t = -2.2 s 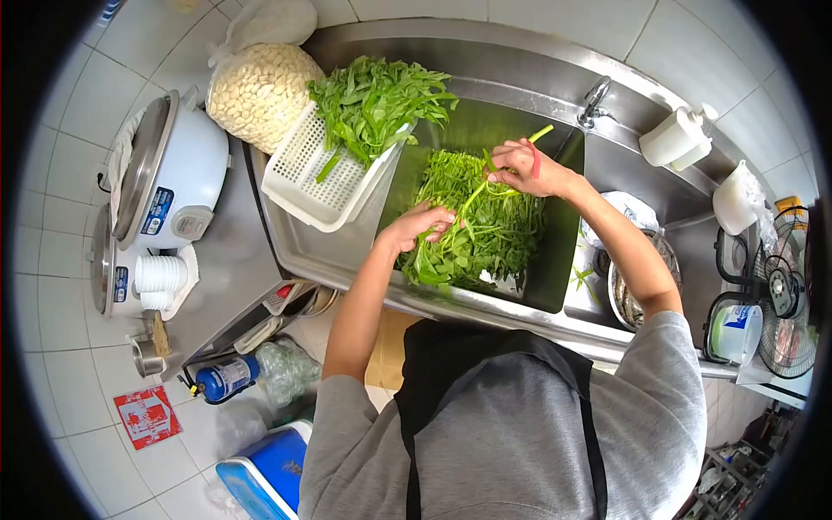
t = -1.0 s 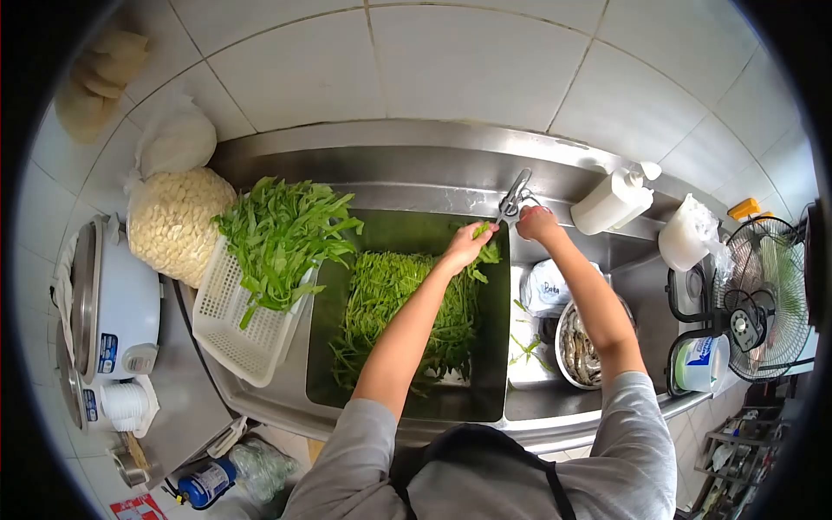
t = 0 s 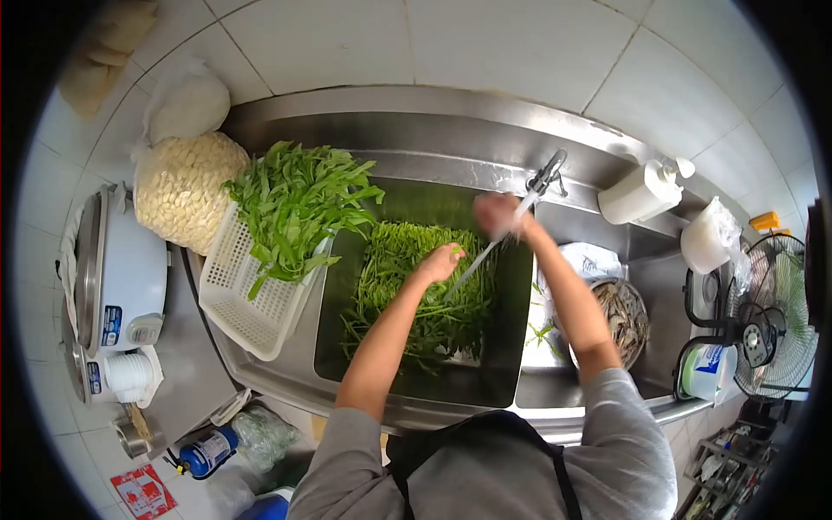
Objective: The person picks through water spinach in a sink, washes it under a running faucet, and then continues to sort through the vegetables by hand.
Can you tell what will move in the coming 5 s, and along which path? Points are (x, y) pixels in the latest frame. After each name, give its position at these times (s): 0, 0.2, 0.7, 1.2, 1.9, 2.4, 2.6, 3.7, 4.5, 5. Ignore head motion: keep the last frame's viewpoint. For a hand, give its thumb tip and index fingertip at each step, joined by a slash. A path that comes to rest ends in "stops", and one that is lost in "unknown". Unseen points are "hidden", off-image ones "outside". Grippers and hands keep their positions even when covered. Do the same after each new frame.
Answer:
handful of water spinach leaves: (455, 256) (472, 253) (445, 246) (484, 252) (482, 239) (479, 215) (478, 221) (497, 242) (505, 252) (509, 244)
left hand: (459, 256)/(462, 246) (483, 238)/(480, 229) (436, 229)/(434, 224) (488, 238)/(489, 229) (486, 219)/(487, 221) (482, 200)/(484, 199) (486, 211)/(487, 212) (495, 201)/(495, 201) (519, 233)/(516, 233) (519, 233)/(520, 233)
right hand: (477, 195)/(480, 212) (472, 227)/(471, 229) (473, 238)/(468, 230) (500, 232)/(489, 225) (510, 259)/(509, 252) (505, 247)/(502, 248) (537, 267)/(537, 264) (512, 272)/(504, 251) (545, 236)/(542, 230) (555, 178)/(560, 174)

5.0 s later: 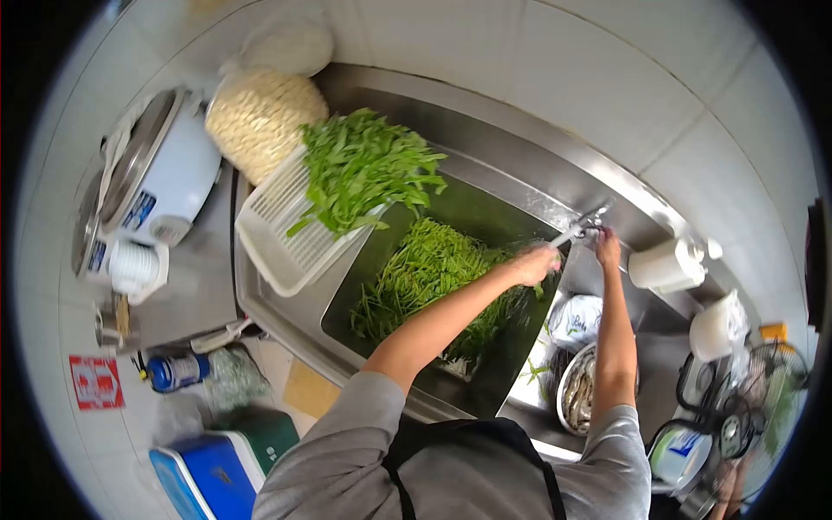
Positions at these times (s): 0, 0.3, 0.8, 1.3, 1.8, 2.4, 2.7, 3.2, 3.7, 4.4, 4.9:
handful of water spinach leaves: (541, 269) (514, 262) (354, 174) (287, 180) (295, 171) hidden hidden hidden hidden hidden hidden
left hand: (553, 262)/(553, 263) (521, 258)/(525, 254) (327, 173)/(328, 167) (300, 194)/(291, 182) (299, 187)/(294, 183) (366, 206)/(367, 189) (349, 212)/(349, 190) (344, 206)/(340, 196) (345, 207)/(341, 201) (346, 287)/(353, 280) (324, 312)/(332, 301)
right hand: (598, 227)/(603, 226) (615, 225)/(615, 224) (402, 185)/(367, 160) (280, 163)/(264, 157) (405, 194)/(412, 199) (404, 187)/(401, 185) (386, 173)/(384, 172) (354, 203)/(352, 199) (363, 191)/(372, 190) (416, 312)/(414, 304) (379, 328)/(383, 309)

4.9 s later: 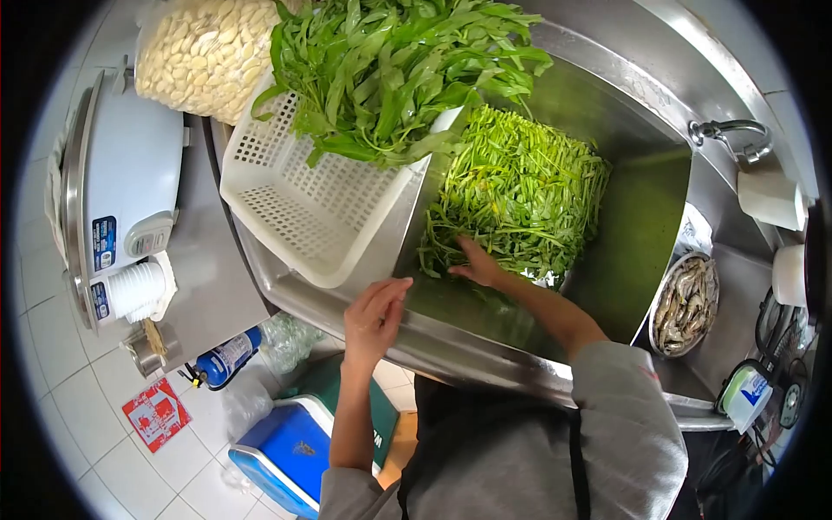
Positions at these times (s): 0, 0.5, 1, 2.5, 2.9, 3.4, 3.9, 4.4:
pile of water spinach stems: (515, 195) (517, 202) (518, 199) (524, 202) (524, 199) (523, 201) (521, 213) (521, 213)
right hand: (455, 262)/(455, 236) (477, 288)/(469, 265) (446, 254)/(449, 229) (506, 248)/(503, 230) (525, 243)/(519, 227) (455, 268)/(467, 245) (584, 181)/(599, 175) (583, 182)/(601, 183)

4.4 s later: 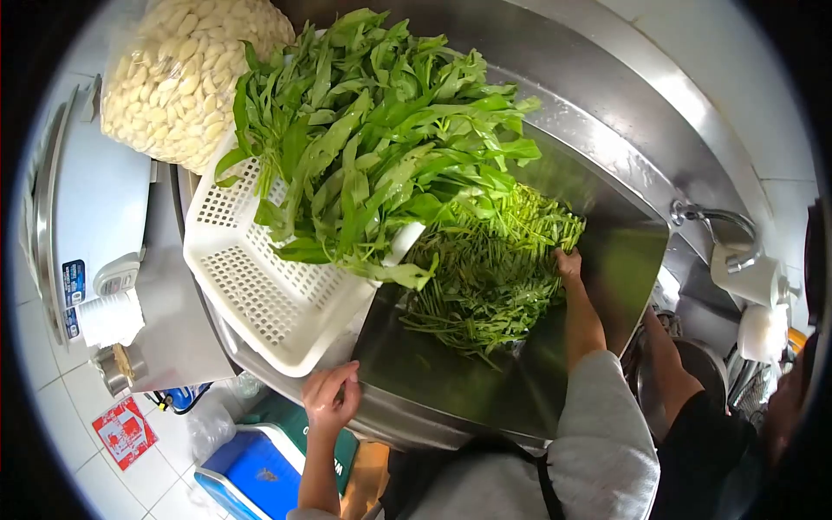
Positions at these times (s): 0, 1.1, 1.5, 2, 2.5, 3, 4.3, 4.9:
bunch of water spinach stalks: (562, 243) (552, 298) (551, 288) (555, 277) (605, 275) (599, 294) (580, 302) (552, 303)
yellowish water spinach sprig: hidden hidden hidden (512, 297) (498, 266) (495, 380) (468, 379) (486, 320)
left hand: (348, 371)/(353, 364) (528, 322)/(516, 313) (502, 291)/(498, 283) (505, 300)/(502, 292) (488, 284)/(486, 279) (533, 354)/(543, 346) (510, 346)/(514, 343) (494, 340)/(483, 309)
right hand: (553, 243)/(571, 241) (514, 282)/(547, 287) (525, 273)/(541, 266) (531, 247)/(536, 259) (575, 265)/(580, 245) (587, 267)/(577, 254) (551, 282)/(555, 272) (516, 290)/(520, 281)

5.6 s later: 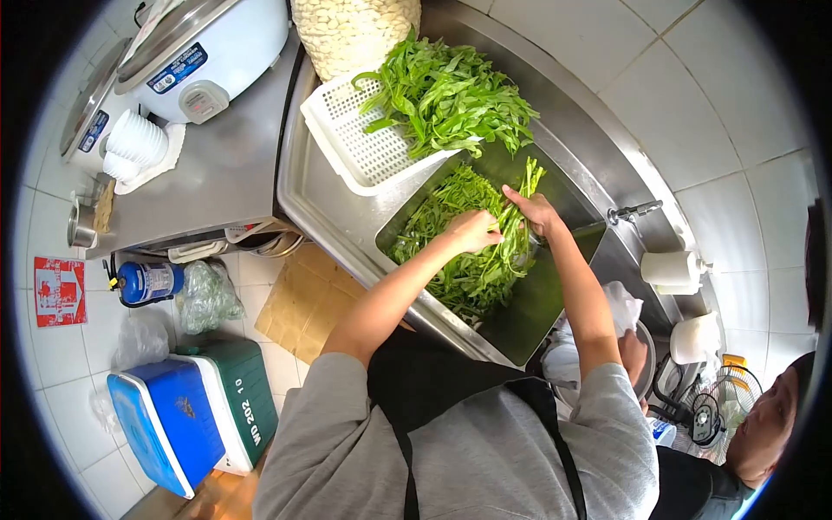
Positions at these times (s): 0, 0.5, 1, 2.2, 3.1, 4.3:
small water spinach sprig: hidden (480, 216) (472, 206) (563, 213) (602, 219) (384, 63)
left hand: (501, 239)/(494, 235) (484, 217)/(479, 218) (483, 213)/(475, 217) (570, 212)/(571, 215) (620, 214)/(615, 217) (365, 62)/(378, 63)
right hand: (504, 185)/(510, 207) (507, 178)/(505, 191) (526, 186)/(528, 210) (626, 234)/(632, 229) (602, 215)/(592, 215) (576, 231)/(573, 233)

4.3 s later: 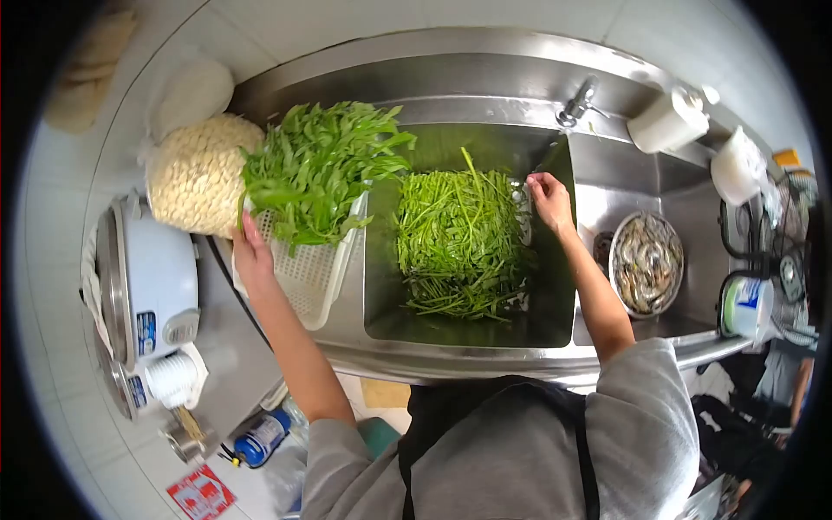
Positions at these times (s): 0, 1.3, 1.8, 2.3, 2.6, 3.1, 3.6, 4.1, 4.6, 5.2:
long curved water spinach stalk: (473, 177) (473, 195) (472, 181) (484, 199) (486, 208) (492, 215) (500, 214) (503, 227) (508, 231) (506, 213)
left hand: (229, 226)/(240, 211) (413, 268)/(413, 258) (415, 283)/(410, 270) (437, 262)/(434, 258) (461, 239)/(468, 243) (475, 250)/(478, 253) (474, 257)/(482, 252) (502, 263)/(497, 264) (442, 249)/(436, 245) (403, 262)/(403, 263)
right hand: (532, 178)/(531, 179) (458, 197)/(463, 200) (468, 189)/(480, 180) (481, 171)/(479, 175) (484, 171)/(482, 176) (493, 174)/(494, 181) (506, 175)/(505, 181) (536, 207)/(530, 217) (519, 256)/(526, 254) (506, 209)/(507, 207)

